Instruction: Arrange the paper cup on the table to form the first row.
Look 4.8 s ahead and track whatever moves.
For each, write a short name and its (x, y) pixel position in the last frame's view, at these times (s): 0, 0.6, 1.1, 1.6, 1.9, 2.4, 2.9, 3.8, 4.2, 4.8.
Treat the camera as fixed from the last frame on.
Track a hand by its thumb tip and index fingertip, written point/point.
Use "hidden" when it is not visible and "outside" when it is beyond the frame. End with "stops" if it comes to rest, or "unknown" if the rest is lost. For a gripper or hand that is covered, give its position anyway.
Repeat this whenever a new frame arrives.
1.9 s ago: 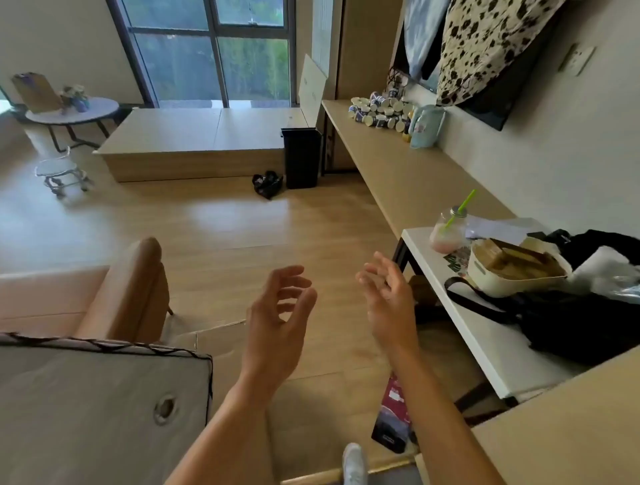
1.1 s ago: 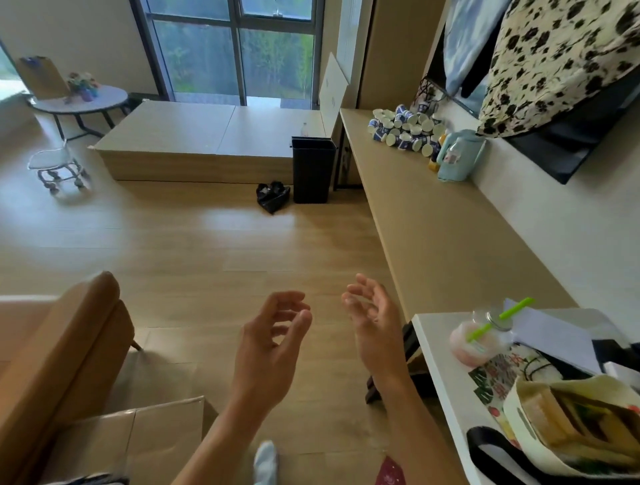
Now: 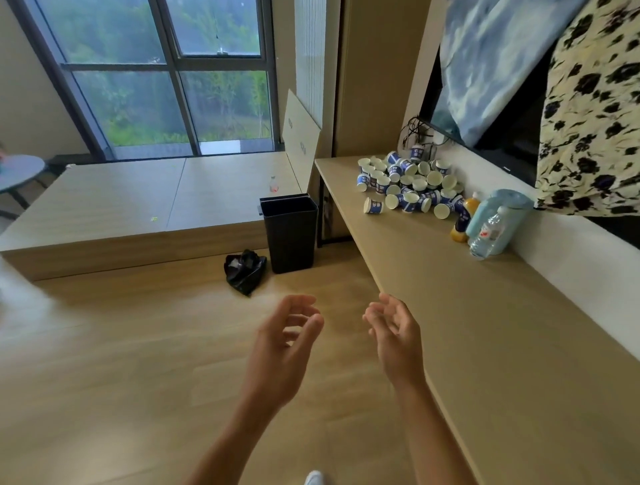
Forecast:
blue and white paper cup: (373, 207) (373, 207) (373, 207) (373, 207) (373, 207) (394, 219) (397, 205) (393, 162) (392, 160) (433, 176)
blue and white paper cup: hidden (411, 201) (411, 201) (411, 201) (411, 201) (411, 201) (411, 201) (411, 201) (412, 200) (450, 219)
left hand: (319, 316)/(319, 301) (333, 209)/(333, 204) (347, 168)/(349, 165) (380, 166)/(383, 163) (392, 155)/(394, 156) (398, 161)/(399, 166) (393, 171)/(396, 173) (396, 169)/(392, 168) (394, 167)/(391, 165) (432, 187)/(435, 184)
right hand: (368, 309)/(378, 294) (360, 229)/(370, 225) (365, 204)/(375, 203) (389, 209)/(398, 203) (398, 214)/(403, 205) (400, 226)/(389, 219) (389, 214)/(401, 210) (403, 195)/(425, 195) (402, 199)/(421, 199) (442, 217)/(458, 222)

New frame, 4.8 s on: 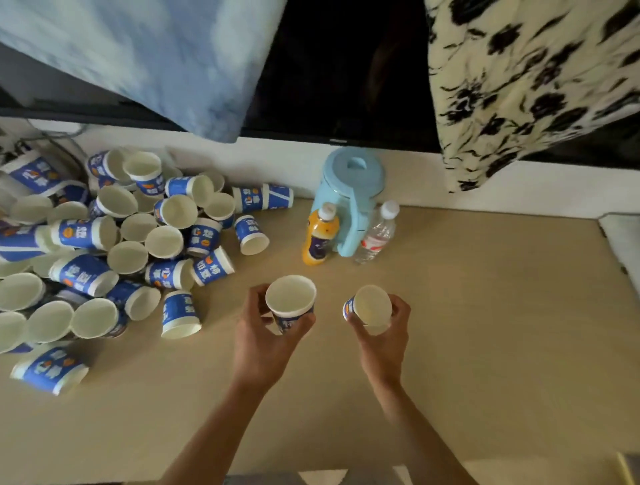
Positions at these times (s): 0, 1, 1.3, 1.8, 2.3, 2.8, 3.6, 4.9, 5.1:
blue and white paper cup: (291, 302) (481, 265) (471, 262) (469, 259) (477, 252) (496, 234) (468, 211) stops
blue and white paper cup: (368, 306) (459, 219) (448, 212) stops
left hand: (311, 317)/(283, 290) (501, 281)/(470, 256) (495, 279)/(463, 253) (487, 276)/(466, 250) (491, 270)/(475, 241) (502, 270)/(478, 237) (488, 275)/(466, 251) (258, 328)/(234, 309) (190, 348)/(178, 323)
right hand: (347, 312)/(382, 298) (450, 228)/(466, 217) (439, 221)/(453, 211) (438, 218)/(455, 203) (480, 275)/(476, 240) (486, 249)/(499, 234) (459, 221)/(473, 210) (291, 337)/(301, 308) (254, 356)/(261, 326)

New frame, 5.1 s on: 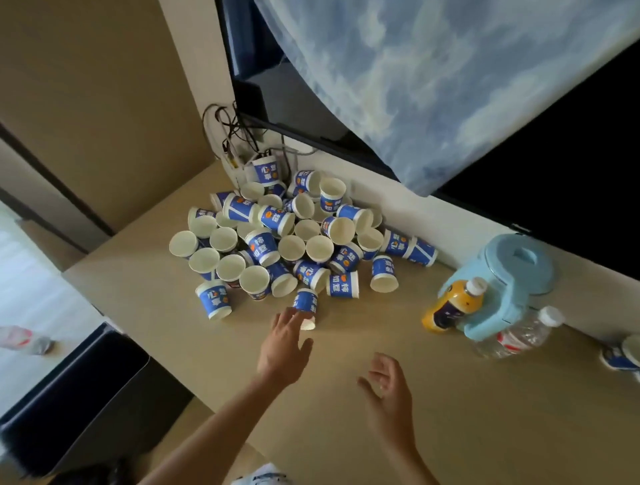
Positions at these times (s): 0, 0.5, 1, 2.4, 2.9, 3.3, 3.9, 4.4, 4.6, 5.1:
blue and white paper cup: (305, 306) (304, 308) (297, 333) (393, 387) (619, 474) outside outside outside outside outside
blue and white paper cup: (214, 299) (214, 299) (214, 299) (276, 327) (535, 424) outside outside outside outside outside
left hand: (310, 339)/(311, 315) (295, 317)/(302, 308) (289, 319)/(289, 317) (291, 347)/(275, 326) (534, 458)/(529, 408) outside outside outside outside outside
right hand: (356, 380)/(373, 357) (339, 370)/(352, 348) (291, 362)/(307, 321) (368, 408)/(392, 382) (583, 480)/(613, 467) outside outside outside outside outside

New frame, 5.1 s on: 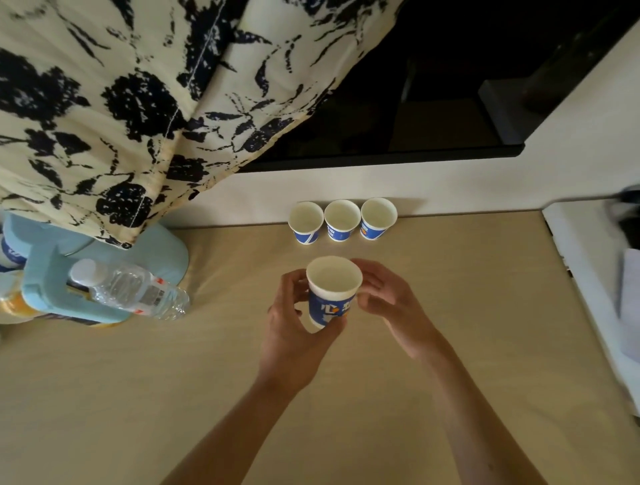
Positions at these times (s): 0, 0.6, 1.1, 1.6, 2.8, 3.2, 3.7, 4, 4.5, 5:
blue and white paper cup: (332, 290) (420, 237) (411, 217) stops
left hand: (341, 322)/(315, 280) (342, 333)/(320, 287) (304, 337)/(285, 301) (287, 361)/(270, 324) outside outside outside outside outside outside
right hand: (354, 298)/(349, 265) (403, 248)/(425, 230) (395, 230)/(415, 209) (399, 269)/(426, 250) outside outside outside outside outside outside

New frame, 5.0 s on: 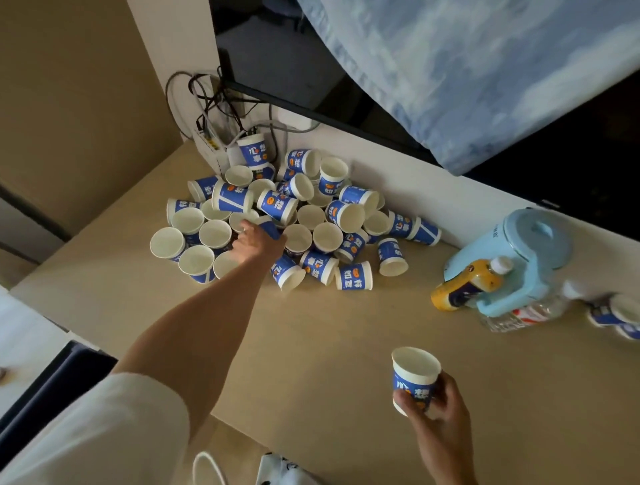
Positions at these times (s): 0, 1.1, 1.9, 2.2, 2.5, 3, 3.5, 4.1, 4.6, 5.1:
blue and white paper cup: (414, 379) (566, 441) outside outside outside outside stops
blue and white paper cup: (266, 230) (449, 369) outside outside outside outside outside (626, 433) (553, 419) (531, 423)
blue and white paper cup: (354, 276) (354, 276) (354, 276) (354, 276) (354, 276) (354, 276) (354, 276) (354, 276) (212, 381) (243, 352)
left hand: (288, 237)/(250, 231) (453, 398)/(446, 356) outside outside outside outside outside (572, 466)/(528, 391) (260, 401)/(217, 402) (286, 382)/(247, 355)
right hand: (394, 401)/(417, 367) (532, 448)/(561, 434) outside outside outside outside outside (606, 460)/(619, 422) (545, 437)/(550, 412) (529, 446)/(519, 404)

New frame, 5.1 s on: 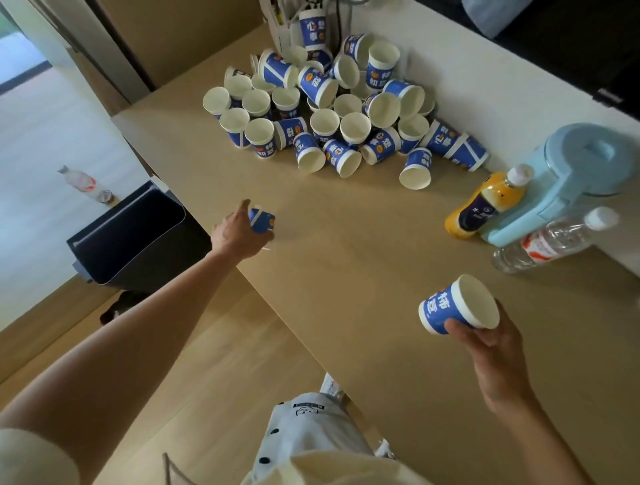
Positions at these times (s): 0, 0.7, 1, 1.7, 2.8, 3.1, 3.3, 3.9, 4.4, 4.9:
blue and white paper cup: (459, 306) (526, 326) outside outside outside stops
blue and white paper cup: (260, 222) (446, 247) (574, 316) outside outside outside outside outside outside outside
left hand: (272, 233)/(248, 202) (470, 264)/(434, 245) (616, 352)/(589, 304) outside outside outside outside outside outside outside
right hand: (448, 326)/(459, 294) (508, 341)/(533, 316) (624, 408)/outside outside outside outside outside outside outside outside

